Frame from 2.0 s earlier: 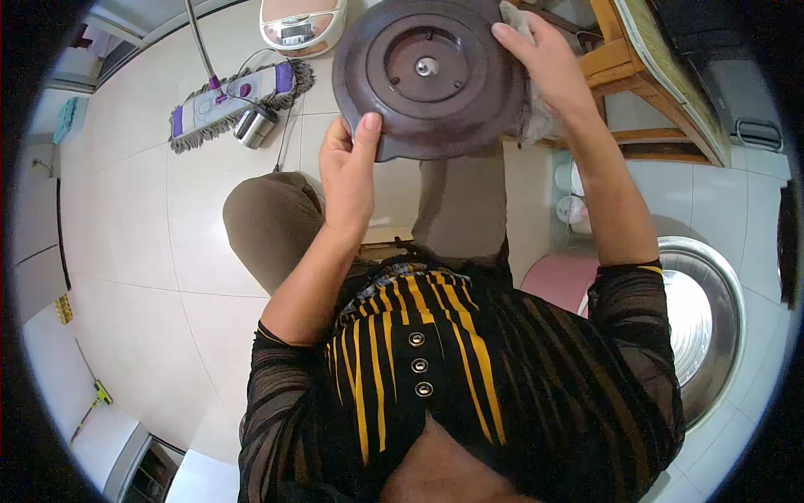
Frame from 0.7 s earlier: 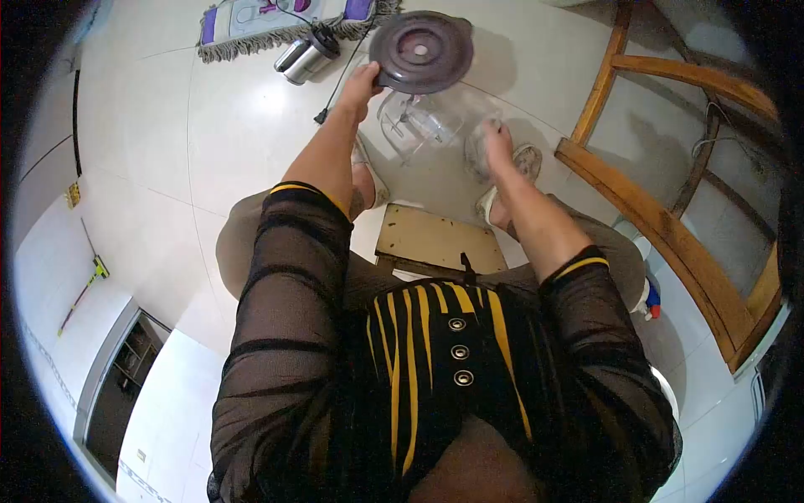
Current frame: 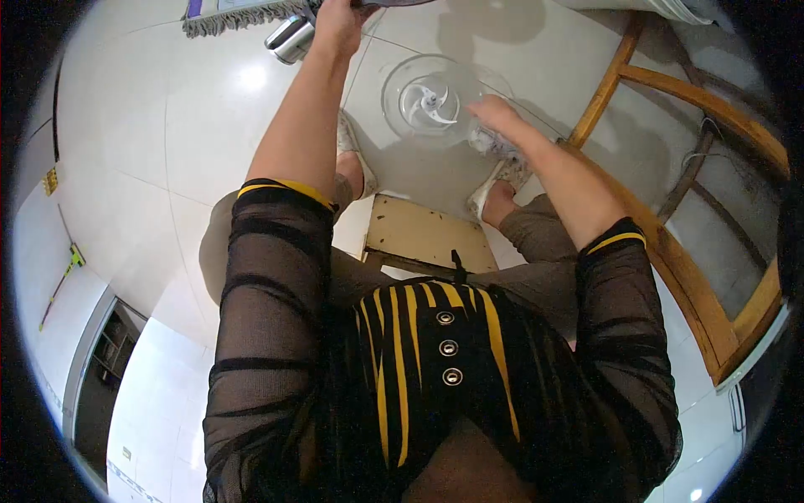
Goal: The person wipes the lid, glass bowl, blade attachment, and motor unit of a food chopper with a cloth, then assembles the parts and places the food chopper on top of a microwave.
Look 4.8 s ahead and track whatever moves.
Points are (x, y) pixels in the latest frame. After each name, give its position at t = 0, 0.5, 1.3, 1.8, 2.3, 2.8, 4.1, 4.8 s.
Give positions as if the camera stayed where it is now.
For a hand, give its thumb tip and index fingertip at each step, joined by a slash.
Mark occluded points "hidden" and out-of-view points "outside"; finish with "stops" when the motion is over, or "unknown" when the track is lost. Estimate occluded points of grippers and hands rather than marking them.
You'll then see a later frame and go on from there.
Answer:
round dark brown chopper lid: (396, 3) (412, 4) hidden hidden hidden hidden (482, 79) (478, 81)
clear glass chopper bowl: (431, 101) (462, 77) (456, 79) (456, 79) (456, 79) (456, 79) hidden hidden
white blade attachment: (431, 103) (457, 77) (456, 75) (461, 79) (493, 75) (469, 77) hidden hidden
grey wiping cloth: (491, 140) (505, 133) (522, 70) (526, 79) (517, 98) (529, 92) (563, 128) (529, 146)
left hand: outside outside outside outside outside outside (432, 55)/(436, 61) (438, 47)/(439, 35)
right hand: (471, 108)/(477, 114) (491, 98)/(496, 101) (467, 84)/(462, 72) (471, 86)/(469, 75) (512, 77)/(512, 69) (477, 83)/(478, 72) (554, 79)/(546, 83) (517, 110)/(519, 112)

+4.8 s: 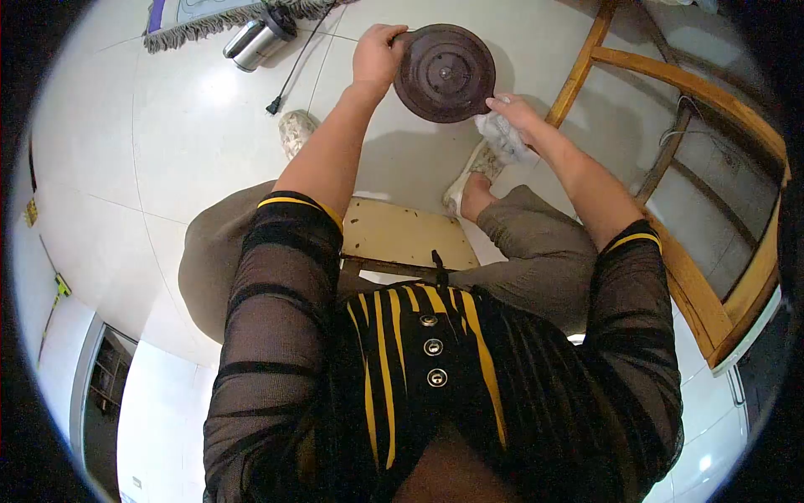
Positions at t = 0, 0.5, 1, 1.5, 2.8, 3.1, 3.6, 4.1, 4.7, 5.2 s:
steel motor unit with black cord: (259, 40) (259, 40) (259, 40) (258, 40) (333, 103) (430, 140) (459, 124) (456, 98) (466, 80) (454, 81)
grey wiping cloth: (502, 136) (499, 139) (494, 139) (492, 142) (511, 132) (506, 114) (486, 128) (488, 114) (491, 110) (494, 105)
left hand: (402, 41)/(402, 28) (399, 36)/(400, 25) (404, 36)/(405, 23) (257, 9)/(255, 2) (328, 96)/(330, 96) (422, 87)/(429, 106) (450, 72)/(454, 85) (451, 36)/(466, 51) (453, 20)/(472, 31) (438, 25)/(453, 35)
right hand: (487, 100)/(490, 102) (480, 107)/(482, 112) (474, 108)/(478, 110) (473, 106)/(478, 104) (490, 108)/(493, 102) (473, 152)/(476, 138) (478, 142)/(480, 88) (469, 124)/(472, 77) (472, 110)/(482, 67) (469, 113)/(485, 71)

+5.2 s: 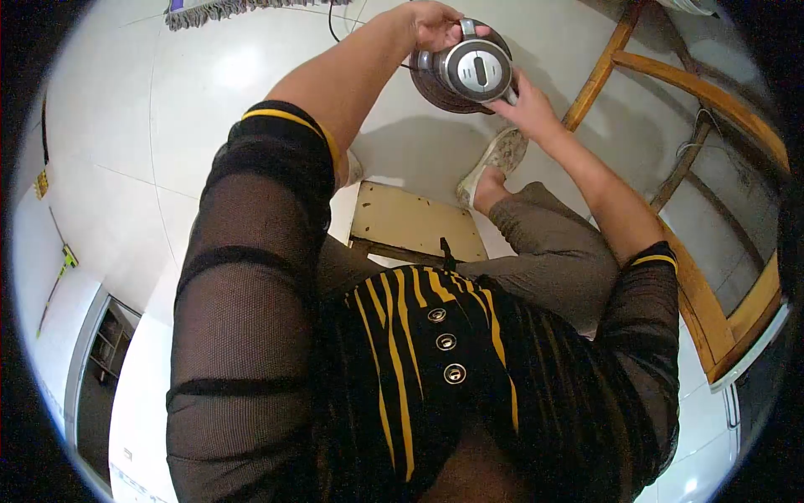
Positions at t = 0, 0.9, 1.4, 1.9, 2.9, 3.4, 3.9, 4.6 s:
grey wiping cloth: (511, 96) (510, 100) (509, 102) (516, 112) (526, 112) (573, 167) (549, 215) (533, 77)
left hand: (460, 15)/(474, 25) (486, 38)/(483, 46) outside (364, 58)/(365, 55) (350, 79)/(348, 75) (321, 139)/(323, 125) (529, 28)/(511, 27) outside
right hand: (486, 101)/(504, 61) (492, 95)/(500, 58) (498, 98)/(503, 70) (508, 90)/(509, 77) (516, 93)/(519, 88) (544, 143)/(547, 145) (535, 173)/(527, 166) (509, 33)/(509, 35)

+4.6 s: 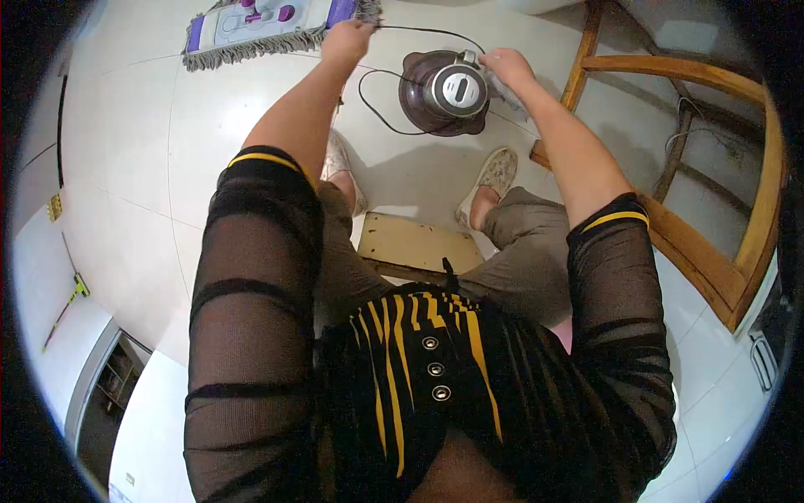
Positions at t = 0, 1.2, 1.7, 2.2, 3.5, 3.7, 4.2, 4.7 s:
steel motor unit with black cord: (455, 89) (455, 89) (455, 89) (455, 89) (455, 89) (455, 89) (465, 77) (461, 82)
grey wiping cloth: (507, 96) (497, 154) (541, 92) (520, 59) (503, 173) (484, 164) (500, 127) (503, 124)
left hand: (373, 24)/(362, 30) (469, 130)/(476, 145) (444, 127)/(439, 136) (419, 77)/(418, 81) outside outside (384, 61)/(384, 63) (404, 75)/(400, 80)
right hand: (481, 59)/(482, 61) (502, 110)/(488, 112) (511, 104)/(502, 93) (494, 79)/(482, 69) (481, 142)/(479, 147) (474, 133)/(469, 141) (497, 97)/(490, 102) (497, 90)/(492, 94)

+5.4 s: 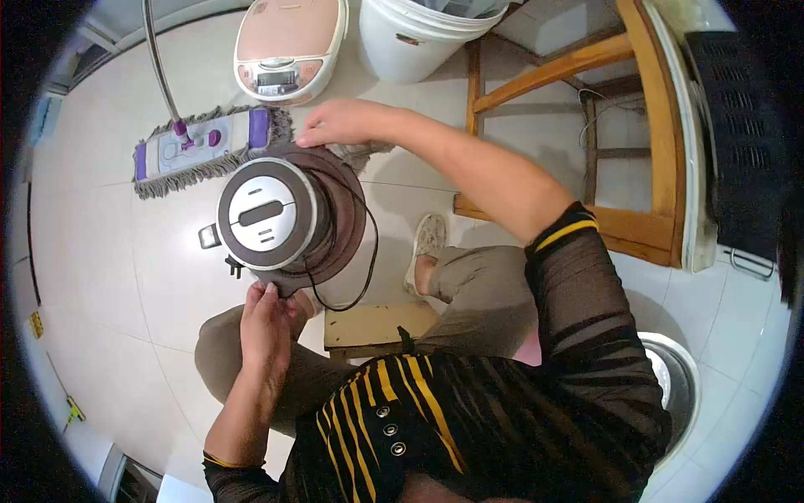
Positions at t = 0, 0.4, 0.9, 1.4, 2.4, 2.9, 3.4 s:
round dark brown chopper lid: (314, 216) (268, 193) (259, 177) (265, 259) hidden hidden hidden
steel motor unit with black cord: (270, 216) (223, 211) (241, 199) (198, 381) hidden hidden hidden
grey wiping cloth: (359, 153) (270, 146) hidden hidden hidden hidden hidden
left hand: (270, 284)/(274, 277) (257, 258)/(263, 254) (261, 271)/(267, 268) (246, 364)/(241, 327) unknown
right hand: (300, 145)/(310, 142) (232, 154)/(241, 150) (261, 144)/(276, 147) (357, 208)/(381, 216) unknown

